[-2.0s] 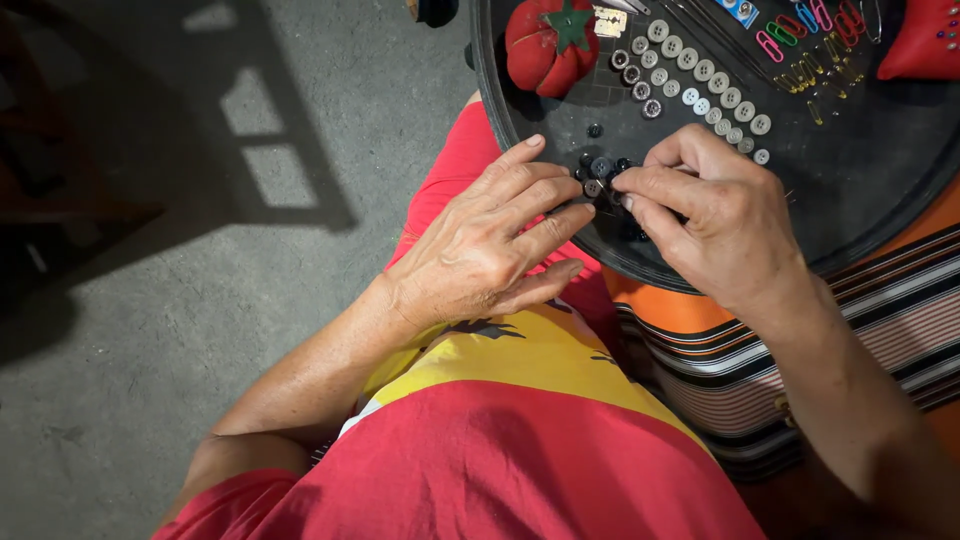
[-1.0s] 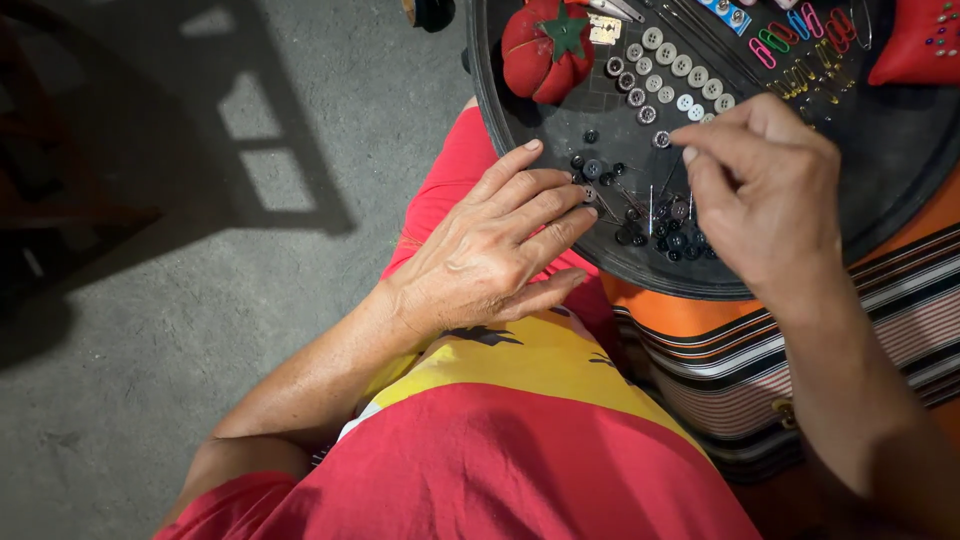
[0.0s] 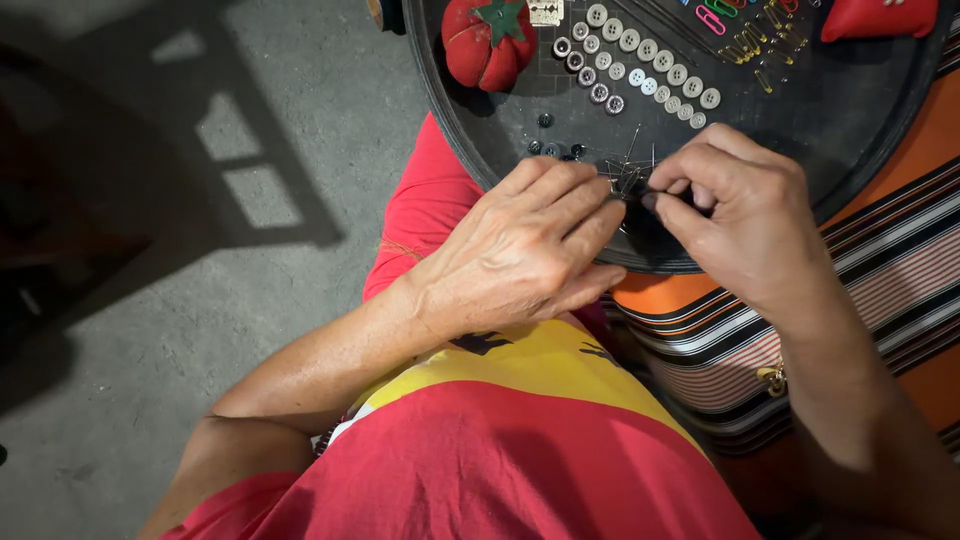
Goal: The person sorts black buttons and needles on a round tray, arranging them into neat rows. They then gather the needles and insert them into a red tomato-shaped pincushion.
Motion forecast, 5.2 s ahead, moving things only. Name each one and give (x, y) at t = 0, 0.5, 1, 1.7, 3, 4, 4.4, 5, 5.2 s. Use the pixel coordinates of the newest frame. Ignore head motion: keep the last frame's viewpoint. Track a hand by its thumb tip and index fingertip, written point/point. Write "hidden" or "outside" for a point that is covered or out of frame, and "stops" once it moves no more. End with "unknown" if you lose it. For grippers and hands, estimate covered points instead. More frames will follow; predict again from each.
silver-rimmed button: (645, 195) (646, 125) (641, 130) (628, 123) stops
silver-rimmed button: (555, 178) (555, 178) (555, 178) (555, 178) (555, 178) (605, 153) (648, 139) (645, 133) (644, 131)
left hand: (611, 282)/(616, 201) (650, 297)/(641, 207) (622, 261)/(617, 163) (579, 251)/(581, 181) (551, 269)/(549, 237) (545, 239)/(533, 213) (549, 241)/(538, 213) stops
right hand: (651, 198)/(656, 181) (653, 131)/(655, 126) (665, 148)/(649, 127) (732, 200)/(704, 189) (651, 186)/(651, 179) (621, 144)/(621, 148) (682, 139)/(676, 125) (658, 156)/(628, 129) (665, 153)/(634, 123)

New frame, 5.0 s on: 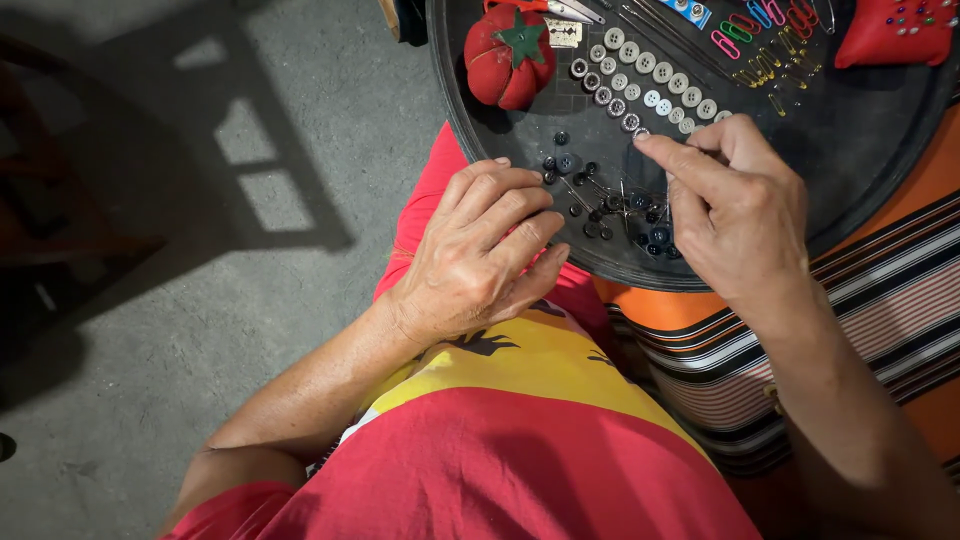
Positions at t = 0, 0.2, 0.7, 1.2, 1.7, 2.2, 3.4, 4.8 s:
dark gray button: (567, 162) (567, 162) (567, 162) (563, 167) (648, 143) (738, 119) (798, 216) hidden
left hand: (562, 250)/(555, 222) (561, 251)/(555, 220) (559, 243)/(552, 203) (561, 242)/(550, 211) (598, 251)/(565, 160) (552, 229)/(546, 194) (670, 260)/(665, 255) (670, 346)/(692, 278)
right hand: (672, 165)/(642, 138) (679, 162)/(648, 133) (698, 152)/(673, 128) (573, 177)/(565, 157) (630, 135)/(641, 132) (745, 117)/(752, 113) (790, 216)/(794, 202) (743, 236)/(745, 210)

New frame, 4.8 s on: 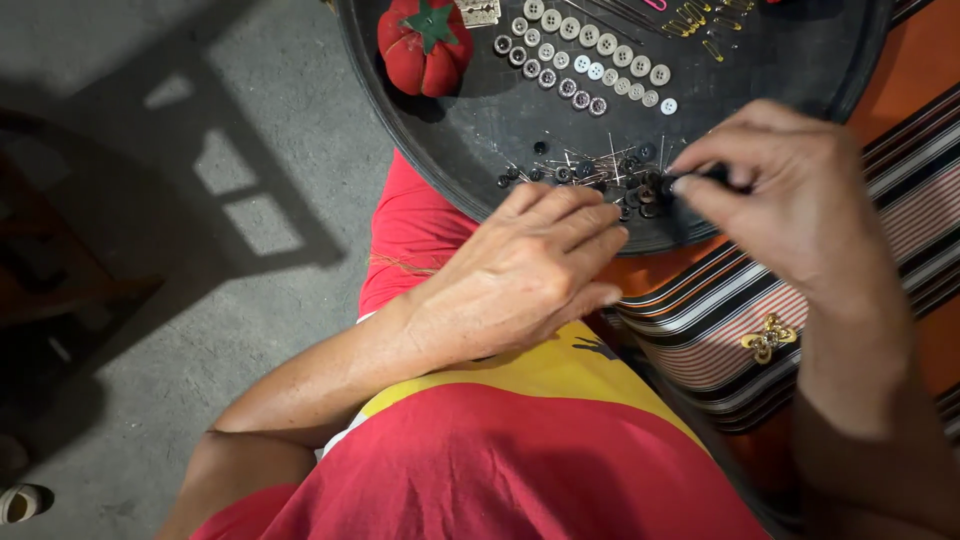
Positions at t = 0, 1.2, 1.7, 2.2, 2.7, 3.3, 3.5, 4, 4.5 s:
brown button: (669, 183) (685, 95) (673, 89) stops
black button: hidden hidden hidden hidden (596, 163) (521, 111) (507, 104) (499, 73) (499, 73)
left hand: (609, 302)/(621, 232) (589, 258)/(582, 224) (560, 281)/(568, 243) (561, 283)/(570, 239) (561, 273)/(559, 201) (540, 260)/(530, 192) (535, 258)/(526, 193) (511, 250)/(516, 206) (529, 262)/(531, 229)
right hand: (681, 188)/(677, 161) (694, 85)/(696, 75) (660, 182)/(657, 167) (609, 198)/(630, 190) (599, 169)/(610, 156) (565, 120)/(541, 107) (551, 122)/(521, 102) (598, 91)/(571, 59) (607, 181)/(601, 165)

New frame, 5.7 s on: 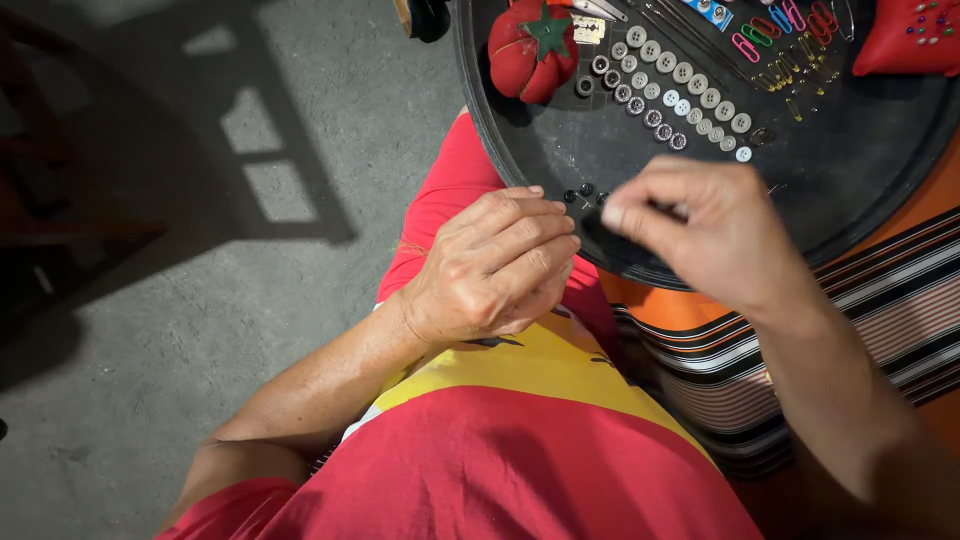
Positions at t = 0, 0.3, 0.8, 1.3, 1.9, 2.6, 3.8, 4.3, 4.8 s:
black button: (603, 210) (612, 151) (605, 135) (593, 111) (596, 110) (595, 99) stops
dark gray button: hidden hidden hidden hidden hidden hidden hidden (641, 204) (634, 158)
left hand: (564, 255)/(572, 240) (562, 261)/(571, 242) (562, 266)/(569, 244) (570, 264)/(578, 237) (622, 259)/(586, 165) (600, 270)/(583, 176) (595, 284)/(597, 214) (587, 267)/(586, 217) (565, 237)/(566, 202)
right hand: (609, 216)/(607, 210) (625, 146)/(625, 138) (642, 159)/(617, 135) (692, 127)/(667, 99) (662, 219)/(660, 198) (621, 145)/(631, 149) (767, 205)/(753, 181) (653, 218)/(645, 194) (636, 154)/(647, 143)

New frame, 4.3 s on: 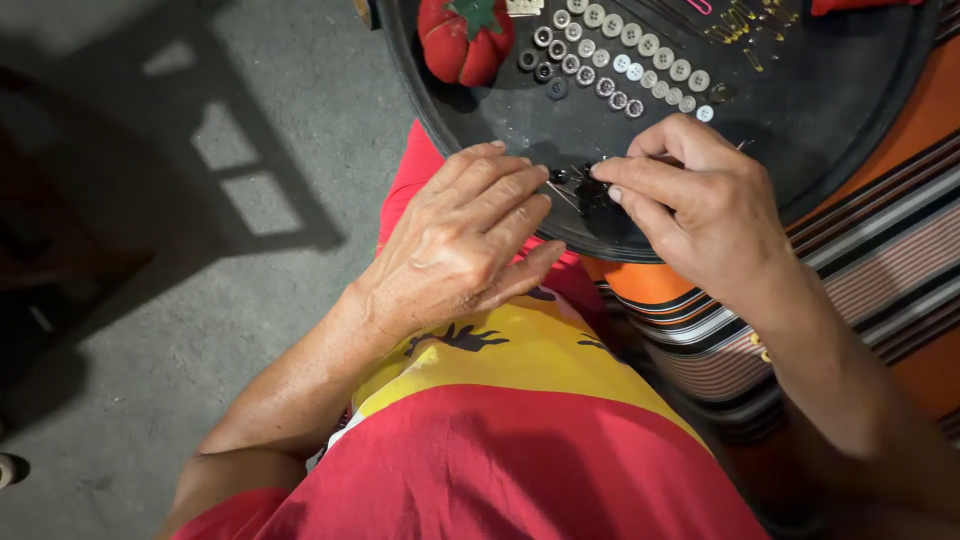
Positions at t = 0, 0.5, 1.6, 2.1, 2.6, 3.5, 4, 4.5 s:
dark gray button: (597, 180) (586, 133) (570, 123) (570, 111) (571, 109) (563, 109) stops
dark gray button: hidden hidden hidden hidden hidden hidden (672, 165) (592, 128)
left hand: (550, 252)/(541, 201) (524, 224)/(516, 188) (527, 236)/(522, 197) (526, 237)/(521, 198) (525, 239)/(521, 197) (564, 256)/(567, 211) (581, 263)/(581, 214) (575, 264)/(570, 213)
right hand: (617, 192)/(604, 169) (592, 129)/(600, 115) (602, 144)/(579, 120) (583, 113)/(593, 116) (611, 139)/(588, 116) (726, 172)/(723, 145) (673, 175)/(677, 148) (595, 122)/(607, 127)

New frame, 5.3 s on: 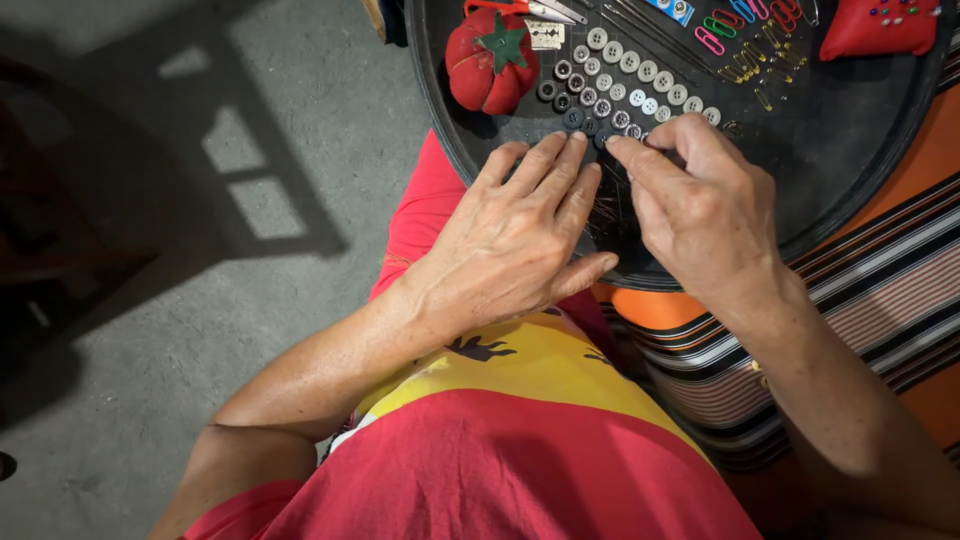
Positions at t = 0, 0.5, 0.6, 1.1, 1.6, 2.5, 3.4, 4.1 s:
dark gray button: hidden (717, 221) (717, 221) (735, 208) (647, 156) (626, 148) stops
black button: hidden hidden hidden hidden hidden hidden (670, 173) (642, 161)
left hand: (607, 262)/(588, 160) (627, 291)/(625, 214) (644, 296)/(649, 212) (693, 339)/(696, 222) (648, 334)/(637, 228) (642, 329)/(642, 229) (646, 341)/(651, 238) (639, 341)/(650, 240)
right hand: (635, 170)/(613, 140) (752, 221)/(747, 202) (747, 228)/(749, 202) (736, 217)/(749, 200) (664, 155)/(663, 144) (772, 199)/(772, 178) (681, 176)/(689, 164) (673, 178)/(661, 159)

